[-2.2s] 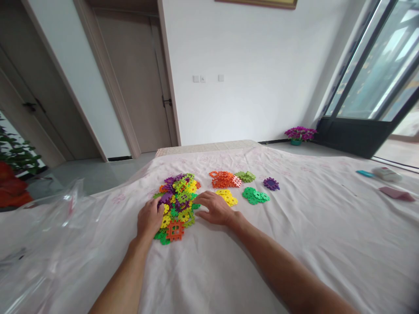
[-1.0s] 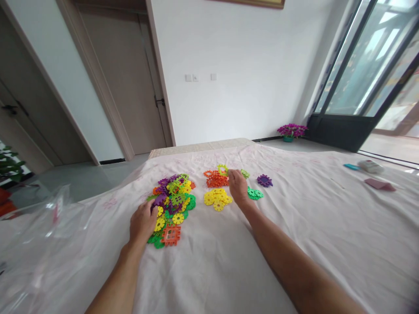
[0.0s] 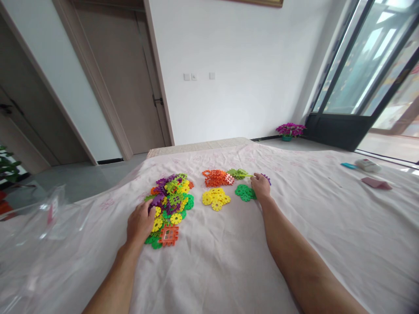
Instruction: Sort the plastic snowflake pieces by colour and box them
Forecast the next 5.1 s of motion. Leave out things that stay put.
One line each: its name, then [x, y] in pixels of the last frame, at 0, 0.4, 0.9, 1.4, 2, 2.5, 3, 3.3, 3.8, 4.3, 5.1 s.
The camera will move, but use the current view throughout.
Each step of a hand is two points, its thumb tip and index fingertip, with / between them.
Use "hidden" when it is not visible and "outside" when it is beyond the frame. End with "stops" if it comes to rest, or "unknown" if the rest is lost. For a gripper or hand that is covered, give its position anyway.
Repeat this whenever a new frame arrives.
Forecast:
green snowflake disc: [189, 200] [189, 200] [189, 200] [189, 200] [189, 200] [189, 200] [190, 201] [188, 201] [218, 180] [237, 184] [235, 184]

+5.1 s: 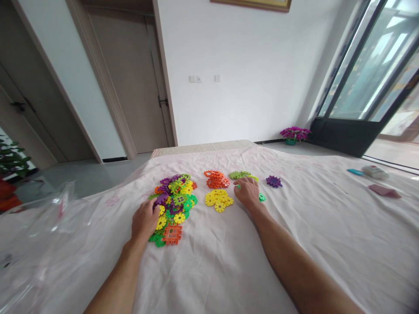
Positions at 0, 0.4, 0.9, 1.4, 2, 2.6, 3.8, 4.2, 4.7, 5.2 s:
green snowflake disc: [192, 201] [192, 201] [192, 201] [191, 203] [194, 210] [217, 189] hidden hidden hidden hidden
lime green square piece: [179, 200] [179, 200] [179, 200] [179, 200] [179, 200] [179, 200] [179, 200] [179, 200] [181, 204] [188, 200]
right hand: [237, 187]/[234, 185] [214, 197]/[208, 197] [201, 211]/[193, 197] [190, 215]/[189, 212] [195, 206]/[197, 210] [218, 185]/[217, 187] [233, 184]/[229, 186] [205, 203]/[199, 199] [188, 211]/[180, 204] [194, 203]/[189, 202]

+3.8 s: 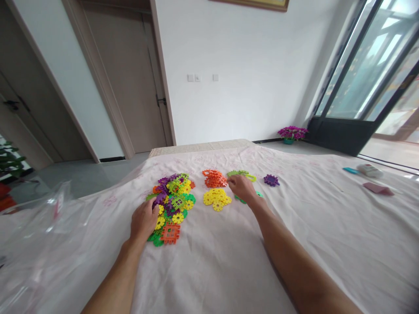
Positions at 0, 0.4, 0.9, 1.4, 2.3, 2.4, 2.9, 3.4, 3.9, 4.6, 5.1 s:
lime green square piece: [178, 201] [178, 201] [179, 203] [186, 200] [225, 183] [228, 182] [245, 175] stops
purple snowflake piece: hidden hidden hidden [174, 205] [174, 205] [174, 205] [174, 205] [174, 205] [183, 215] [187, 215] [195, 206]
right hand: [231, 183]/[227, 185] [202, 202]/[197, 198] [186, 211]/[178, 203] [192, 202]/[187, 201] unknown

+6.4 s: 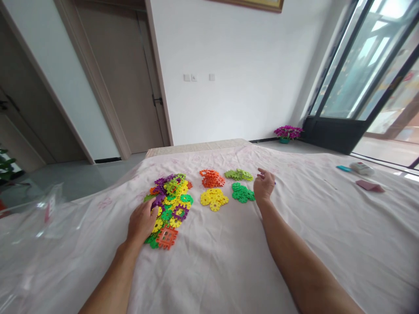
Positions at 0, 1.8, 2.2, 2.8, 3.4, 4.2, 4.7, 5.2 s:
purple toothed ring: [180, 212] [258, 174] [268, 178] stops

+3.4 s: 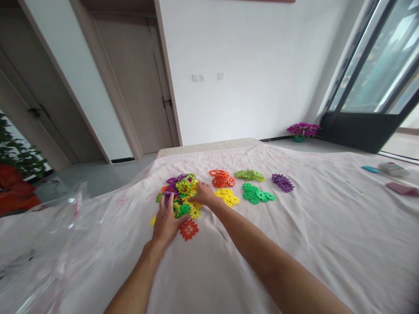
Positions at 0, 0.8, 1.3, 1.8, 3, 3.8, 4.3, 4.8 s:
yellow snowflake disc: hidden hidden [193, 217] [195, 214] [207, 197] hidden hidden hidden
green snowflake disc: hidden hidden hidden hidden [194, 211] [194, 211] [194, 213] [210, 193]
left hand: [185, 214]/[172, 193] [179, 207]/[168, 189] [171, 201]/[163, 191] [166, 207]/[163, 193] [159, 202]/[155, 190] [159, 201]/[153, 190] [158, 202]/[159, 195] [155, 205]/[157, 197]
right hand: [188, 201]/[195, 188] [178, 196]/[177, 197] [189, 191]/[184, 189] [195, 210]/[190, 206] [209, 194]/[208, 195] [206, 201]/[204, 201] [193, 218]/[193, 209] [214, 191]/[212, 192]

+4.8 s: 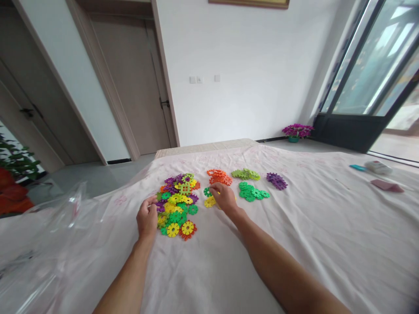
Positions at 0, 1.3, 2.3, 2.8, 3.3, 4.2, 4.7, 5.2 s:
green snowflake disc: [208, 192] [240, 184] stops
green snowflake disc: [193, 209] [193, 209] [232, 182] [249, 187] hidden hidden hidden hidden
lime green toothed ring: hidden hidden hidden hidden hidden hidden [196, 192] [245, 171]
left hand: [154, 204]/[156, 197] [156, 207]/[158, 198] [159, 206]/[162, 200] [160, 206]/[163, 200] [170, 205]/[174, 199] [179, 206]/[179, 207] [173, 204]/[177, 199] [160, 203]/[159, 197]
right hand: [212, 190]/[210, 191] [198, 203]/[201, 202] [235, 180]/[233, 179] [254, 185]/[251, 183] [230, 184]/[226, 183] [192, 205]/[192, 201] [203, 192]/[202, 192] [251, 172]/[249, 172]

